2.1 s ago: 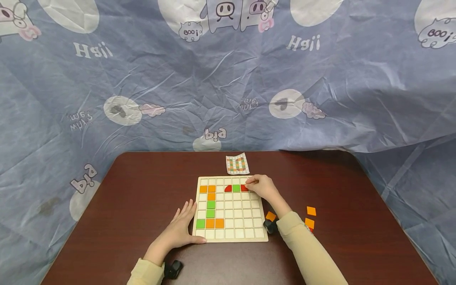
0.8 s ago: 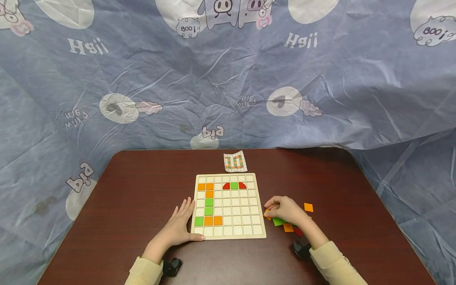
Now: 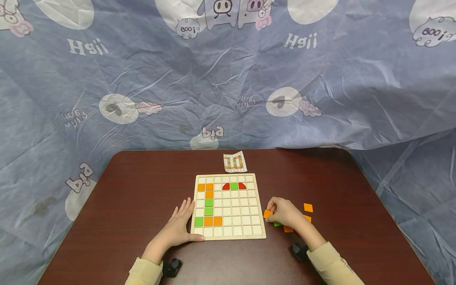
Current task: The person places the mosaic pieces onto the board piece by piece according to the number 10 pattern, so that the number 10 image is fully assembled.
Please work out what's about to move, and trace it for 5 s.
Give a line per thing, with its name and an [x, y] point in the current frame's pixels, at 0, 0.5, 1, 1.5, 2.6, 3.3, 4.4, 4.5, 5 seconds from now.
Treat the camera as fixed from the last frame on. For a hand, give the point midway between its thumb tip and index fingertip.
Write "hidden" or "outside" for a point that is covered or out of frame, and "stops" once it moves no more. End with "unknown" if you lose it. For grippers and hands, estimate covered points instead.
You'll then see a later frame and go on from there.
orange square tile: [268, 214] [268, 207] [259, 194] [246, 189] [242, 193] stops
right hand: [272, 217] [273, 208] [264, 193] [253, 188] [249, 192] [274, 198] [287, 222] stops

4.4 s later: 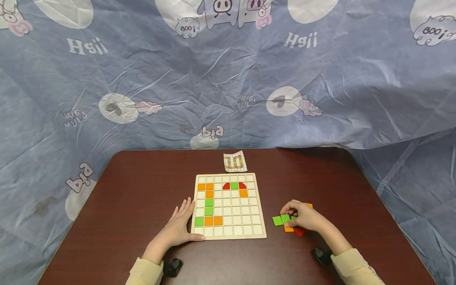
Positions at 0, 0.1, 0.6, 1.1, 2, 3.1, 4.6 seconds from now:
green square tile: [285, 218] [286, 218] [287, 218] [274, 205] [249, 198] [244, 201] [244, 201]
right hand: [288, 221] [288, 221] [288, 221] [278, 205] [254, 196] [250, 198] [280, 217]

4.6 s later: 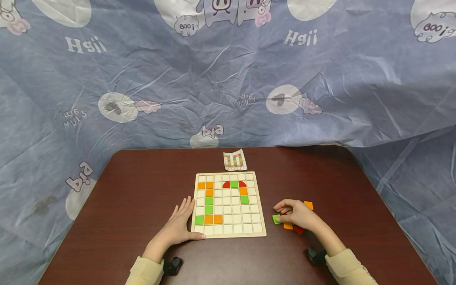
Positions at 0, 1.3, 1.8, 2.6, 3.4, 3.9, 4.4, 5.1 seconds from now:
green square tile: [277, 219] [279, 218] [272, 209] [252, 200] [245, 209] stops
right hand: [280, 216] [280, 222] [273, 211] [257, 199] [251, 208] [253, 208] [281, 200] [306, 222]

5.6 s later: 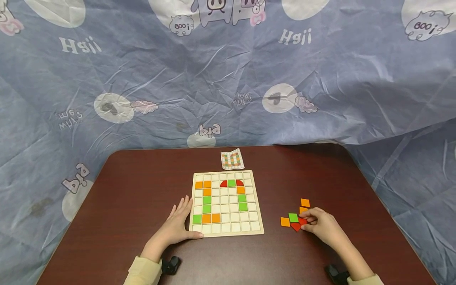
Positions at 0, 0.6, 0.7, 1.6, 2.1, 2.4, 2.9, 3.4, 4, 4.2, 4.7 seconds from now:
red quarter-circle tile: [303, 222] [302, 222] [302, 219] [254, 214] [245, 216] stops
right hand: [306, 223] [306, 224] [305, 222] [258, 214] [249, 216] [248, 216] [249, 216] [252, 214] [293, 201] [304, 199] [311, 201]

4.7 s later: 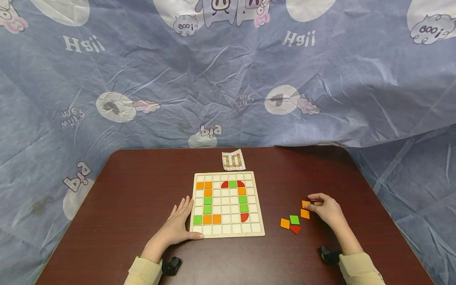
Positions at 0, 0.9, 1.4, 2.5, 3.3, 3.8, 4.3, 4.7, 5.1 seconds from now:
orange square tile: [306, 204] [309, 206] [290, 198] [236, 214] [235, 219] stops
right hand: [312, 203] [310, 206] [291, 200] [242, 214] [241, 217] [249, 209] [274, 202] [290, 210] [299, 224]

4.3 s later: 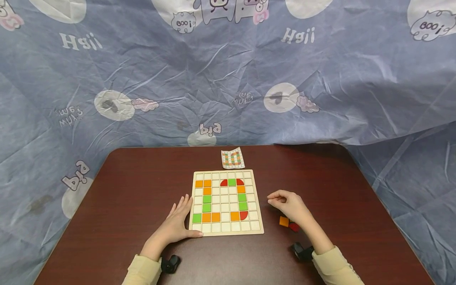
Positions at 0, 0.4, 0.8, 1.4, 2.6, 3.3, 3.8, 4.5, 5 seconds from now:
red quarter-circle tile: [294, 227] [294, 227] [294, 227] [295, 226] [278, 216] [237, 211] [226, 214] stops
right hand: [274, 201] [289, 208] [298, 222] [298, 229] [282, 216] [241, 213] [231, 214] stops

